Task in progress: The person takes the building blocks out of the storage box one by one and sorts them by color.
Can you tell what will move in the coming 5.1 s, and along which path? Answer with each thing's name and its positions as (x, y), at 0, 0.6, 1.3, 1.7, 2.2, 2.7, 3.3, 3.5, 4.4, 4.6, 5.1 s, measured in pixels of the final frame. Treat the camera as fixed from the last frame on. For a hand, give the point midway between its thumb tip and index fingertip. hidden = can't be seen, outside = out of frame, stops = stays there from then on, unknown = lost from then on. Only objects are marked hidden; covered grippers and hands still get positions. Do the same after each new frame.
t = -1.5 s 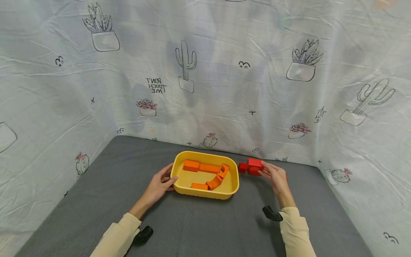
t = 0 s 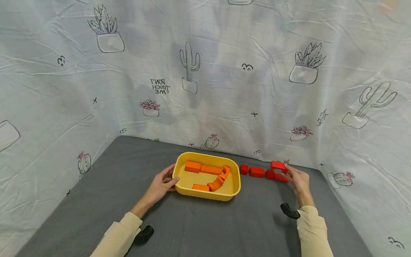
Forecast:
red arch block: (278, 166) (293, 173) (297, 179) stops
right hand: (286, 167) (301, 177) (305, 180) (306, 182) (310, 182) (299, 162) (261, 162) (244, 167) (217, 183) (217, 184) (212, 189)

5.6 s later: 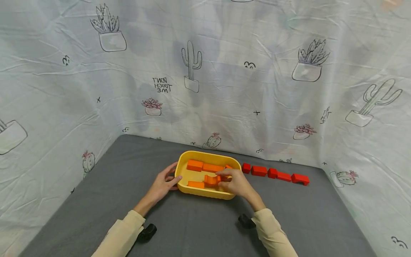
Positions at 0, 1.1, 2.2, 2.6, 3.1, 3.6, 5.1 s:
orange curved block: (213, 181) (246, 171) (250, 183) stops
right hand: (215, 181) (250, 170) (251, 183) (252, 183) (254, 181) (248, 172) (197, 184)

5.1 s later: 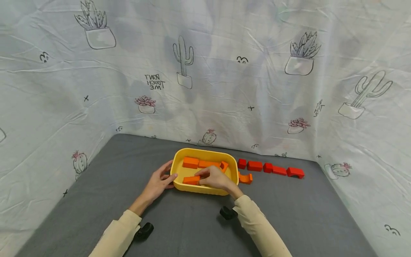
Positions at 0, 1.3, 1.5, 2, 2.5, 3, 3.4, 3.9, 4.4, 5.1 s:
orange rectangular block: (191, 181) (226, 164) (234, 163) (252, 166) (262, 171) (258, 179) stops
right hand: (193, 181) (230, 162) (238, 160) (258, 163) (268, 168) (265, 176) (266, 177) (266, 178) (267, 178) (253, 168)

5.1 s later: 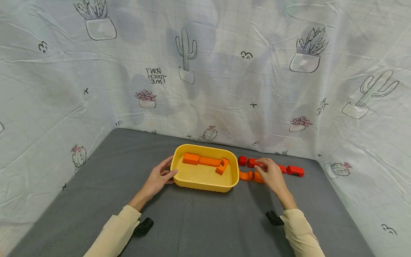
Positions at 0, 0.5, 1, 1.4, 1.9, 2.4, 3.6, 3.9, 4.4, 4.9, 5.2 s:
orange arch block: (222, 166) (222, 166) (222, 168) (215, 171) (206, 172) (208, 173) (250, 162) (258, 165) (276, 171) (279, 180) (278, 180)
right hand: (254, 166) (238, 162) (222, 167) (218, 172) (208, 173) (210, 168) (255, 159) (265, 162) (281, 171) (284, 178) (284, 178)

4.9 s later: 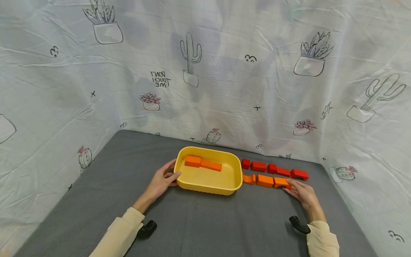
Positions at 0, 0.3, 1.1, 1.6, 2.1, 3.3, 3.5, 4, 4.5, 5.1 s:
long orange block: (211, 165) (211, 165) (211, 165) (211, 165) (211, 165) (211, 165) (212, 165) (211, 165) (216, 165) (229, 164)
right hand: (288, 181) (288, 182) (288, 183) (290, 175) (266, 166) (217, 166) (215, 168) (215, 169) (217, 162) (234, 162)

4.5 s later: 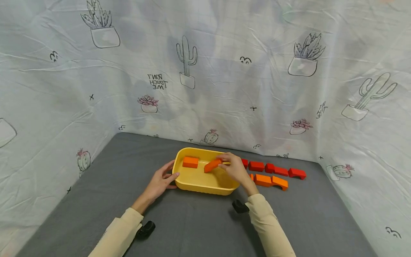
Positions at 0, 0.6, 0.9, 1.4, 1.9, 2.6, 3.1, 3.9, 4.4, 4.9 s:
long orange block: (213, 165) (226, 164) (232, 163) (257, 159) (279, 170) (299, 184) stops
right hand: (215, 162) (231, 162) (239, 162) (266, 161) (289, 174) (309, 186) (308, 193) (309, 194) (304, 190) (289, 179)

